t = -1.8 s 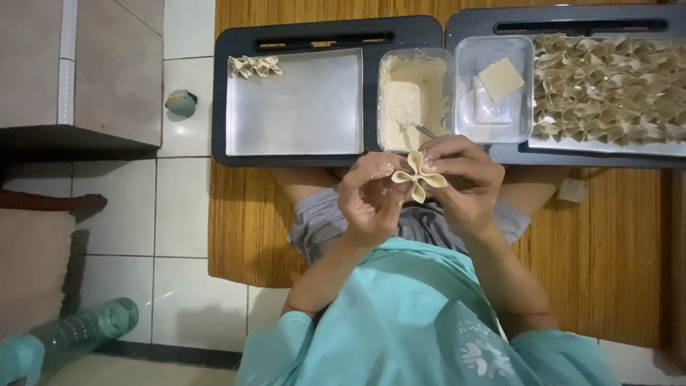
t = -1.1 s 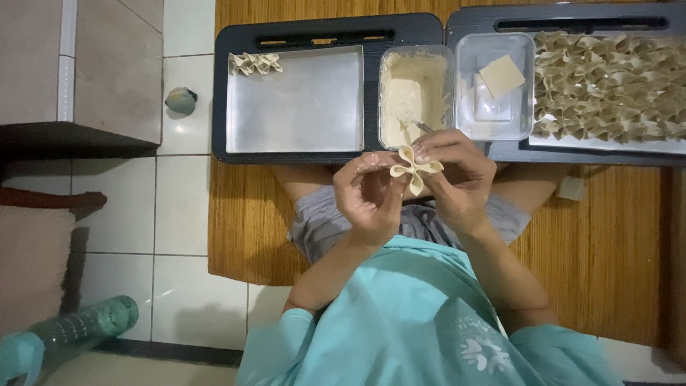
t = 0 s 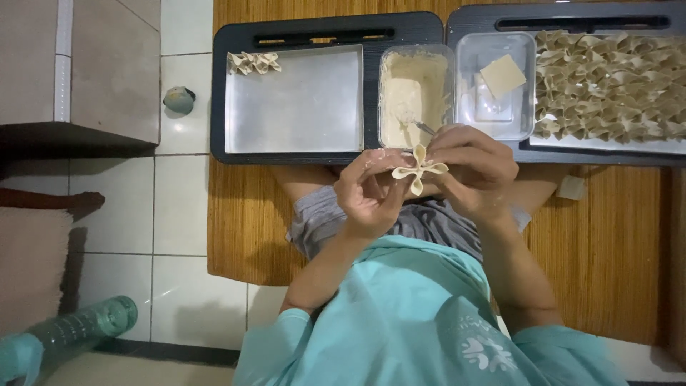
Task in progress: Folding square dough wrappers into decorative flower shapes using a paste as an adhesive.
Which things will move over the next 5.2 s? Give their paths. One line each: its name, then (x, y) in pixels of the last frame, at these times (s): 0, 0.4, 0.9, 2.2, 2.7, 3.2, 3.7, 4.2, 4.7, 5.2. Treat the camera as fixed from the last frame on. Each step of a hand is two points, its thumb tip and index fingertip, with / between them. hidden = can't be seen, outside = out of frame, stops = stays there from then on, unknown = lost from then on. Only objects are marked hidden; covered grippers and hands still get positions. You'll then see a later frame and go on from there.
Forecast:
four-petal dough flower: (419, 170) (405, 151) (413, 155) (420, 152) (416, 157) (415, 135) (414, 152) (409, 144) (407, 154) (356, 141)
left hand: (414, 171)/(381, 148) (401, 156)/(366, 142) (406, 164)/(373, 140) (411, 161)/(379, 140) (414, 159)/(375, 137) (408, 152)/(375, 134) (409, 155)/(379, 135) (401, 155)/(366, 142) (405, 154)/(374, 137) (357, 144)/(329, 136)
right hand: (420, 166)/(426, 161) (417, 152)/(433, 142) (417, 154)/(424, 146) (422, 151)/(426, 146) (421, 156)/(423, 152) (413, 149)/(422, 137) (416, 149)/(418, 144) (409, 160)/(419, 146) (411, 157)/(412, 152) (374, 147)/(367, 137)

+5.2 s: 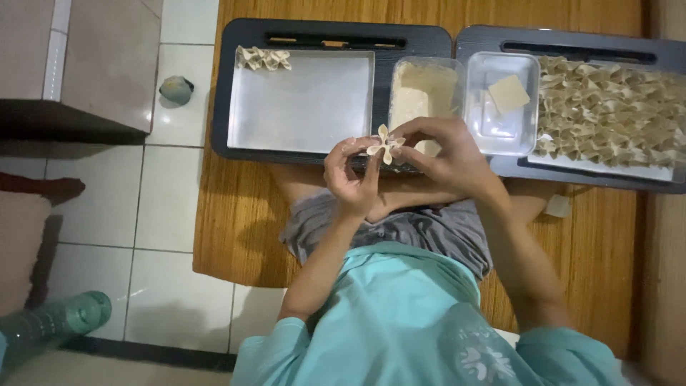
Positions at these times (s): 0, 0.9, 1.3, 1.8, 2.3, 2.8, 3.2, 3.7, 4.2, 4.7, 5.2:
four-petal dough flower: (385, 145) (302, 50) (308, 59) stops
square dough wrapper: (508, 94) (508, 94) (508, 94) (508, 94) (509, 96) (546, 88) (566, 76) (542, 85) (411, 157) (392, 158) (389, 159)
square dough wrapper: hidden hidden hidden hidden hidden (550, 112) (550, 112) (550, 112) (550, 112) (519, 111) (517, 111)
left hand: (381, 148)/(356, 137) (317, 145)/(290, 127) (330, 150)/(313, 131) (421, 175)/(425, 157) (425, 172)/(427, 151) (422, 167)/(421, 140) (426, 167)/(423, 140) (428, 167)/(428, 144) (395, 161)/(400, 141) (385, 165)/(384, 143) (382, 165)/(382, 143)
right hand: (398, 153)/(393, 142) (317, 54)/(310, 39) (400, 24)/(402, 14) (505, 110)/(516, 105) (521, 110)/(526, 98) (562, 95)/(580, 82) (578, 85)/(594, 88) (556, 95)/(573, 93) (445, 187)/(445, 182) (508, 121)/(502, 113) (458, 158)/(459, 149)

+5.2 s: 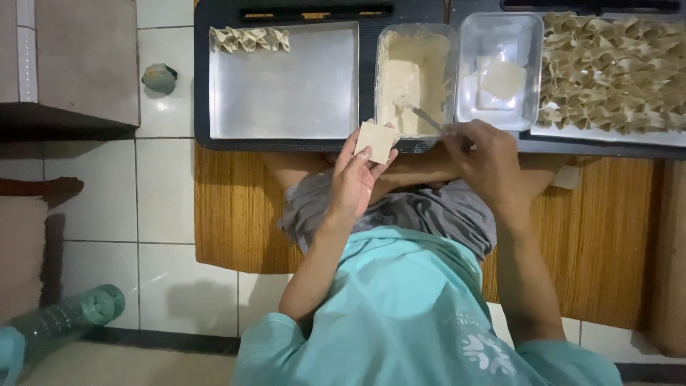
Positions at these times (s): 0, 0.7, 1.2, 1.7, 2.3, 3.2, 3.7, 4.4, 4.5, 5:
square dough wrapper: (375, 143) (378, 144) (379, 142) (379, 140) (390, 122) (391, 124) (393, 126) (385, 130) (381, 128) (400, 136)
paste-coated metal fork: (430, 120) (440, 87) (440, 92) (506, 68) (481, 106) (521, 98) (546, 89) (471, 90) (454, 100) (434, 121)
left hand: (368, 150)/(367, 125) (372, 156)/(371, 128) (372, 152)/(372, 125) (372, 149)/(374, 120) (372, 132)/(382, 106) (377, 133)/(386, 109) (377, 135)/(384, 110) (386, 161)/(364, 96) (385, 152)/(356, 95) (398, 159)/(376, 111)
right hand: (446, 137)/(447, 128) (463, 87)/(454, 89) (463, 79)/(451, 86) (564, 57)/(537, 59) (543, 94)/(527, 102) (594, 90)/(572, 91) (646, 84)/(619, 80) (503, 90)/(489, 100) (469, 105)/(461, 104) (417, 157)/(429, 130)

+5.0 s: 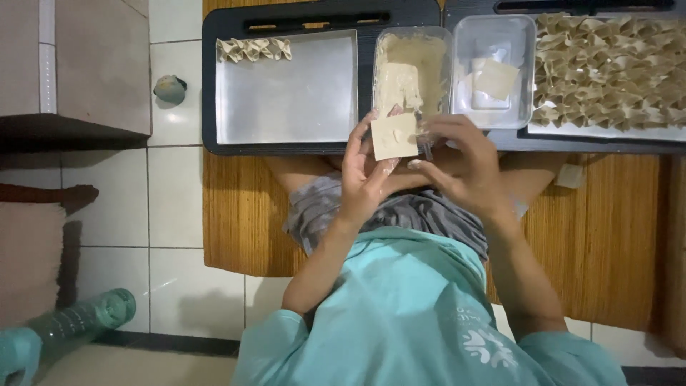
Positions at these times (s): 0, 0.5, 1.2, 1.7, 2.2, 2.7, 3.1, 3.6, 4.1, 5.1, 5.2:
square dough wrapper: (394, 136) (402, 139) (404, 142) (408, 148) (405, 150) (403, 138) (400, 141) (401, 137) (405, 143) (408, 149) (409, 149)
left hand: (396, 160)/(373, 114) (404, 154)/(393, 124) (406, 151)/(381, 119) (409, 157)/(390, 127) (406, 154)/(382, 121) (406, 151)/(391, 125) (402, 152)/(390, 131) (383, 139)/(380, 132) (390, 154)/(383, 123) (422, 176)/(397, 126) (423, 175)/(398, 125)
right hand: (414, 157)/(425, 130) (410, 154)/(433, 125) (413, 149)/(423, 135) (414, 152)/(424, 146) (418, 156)/(424, 151) (408, 159)/(414, 153) (408, 163)/(414, 159) (423, 143)/(425, 144) (423, 142)/(428, 125) (420, 150)/(430, 138) (421, 150)/(430, 138)

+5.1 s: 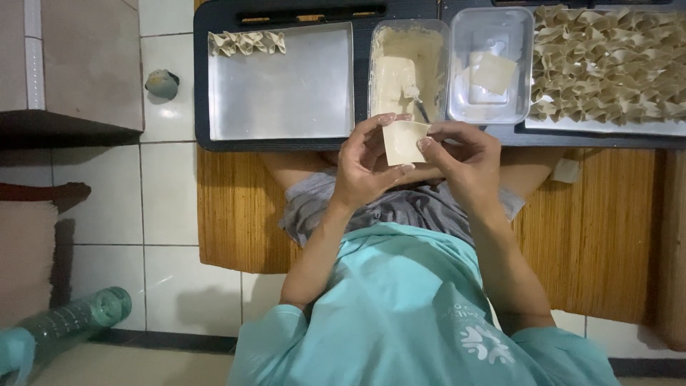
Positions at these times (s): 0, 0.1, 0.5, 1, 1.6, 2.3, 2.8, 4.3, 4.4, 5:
square dough wrapper: (405, 143) (406, 142) (402, 131) (406, 133) (411, 139) (412, 152) (414, 154) (389, 128) (390, 128) (377, 121)
left hand: (419, 170)/(394, 119) (420, 169)/(396, 118) (407, 143)/(393, 113) (413, 142)/(394, 111) (411, 142)/(392, 114) (409, 156)/(385, 121) (411, 156)/(395, 124) (387, 133)/(375, 131) (389, 133)/(377, 132) (380, 130)/(367, 130)
right hand: (417, 144)/(428, 131) (419, 143)/(428, 132) (418, 153)/(430, 123) (419, 140)/(435, 127) (422, 147)/(429, 139) (415, 163)/(425, 154) (409, 164)/(421, 153) (400, 136)/(404, 125) (400, 138)/(407, 124) (408, 141)/(415, 131)

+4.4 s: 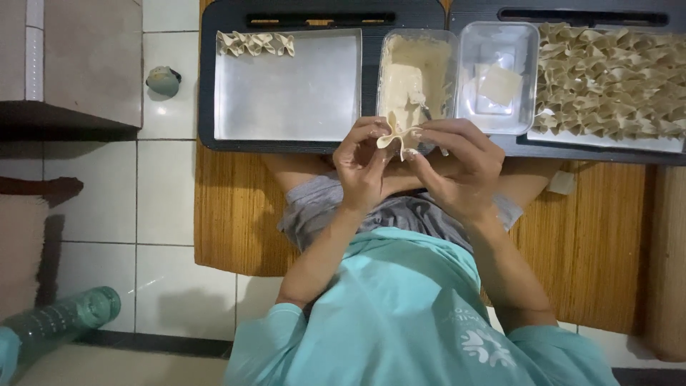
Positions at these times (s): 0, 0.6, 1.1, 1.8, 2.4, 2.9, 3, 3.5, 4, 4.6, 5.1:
square dough wrapper: (400, 135) (387, 127) (401, 141) (425, 163) (427, 176) (428, 176) (425, 172) (424, 145) (424, 162) (414, 145) (422, 153)
left hand: (398, 139)/(386, 138) (389, 136)/(377, 136) (404, 147)/(391, 151) (417, 170)/(403, 160) (418, 177)/(398, 159) (422, 172)/(398, 159) (419, 171)/(397, 159) (410, 165)/(396, 147) (425, 162)/(397, 143) (408, 153)/(378, 143) (414, 153)/(385, 131)
right hand: (409, 145)/(418, 131) (417, 149)/(425, 139) (409, 161)/(418, 150) (427, 157)/(437, 148) (430, 175)/(435, 163) (427, 170)/(430, 163) (425, 167)/(429, 159) (424, 153)/(429, 143) (425, 158)/(428, 153) (410, 170)/(427, 147) (426, 149)/(430, 144)

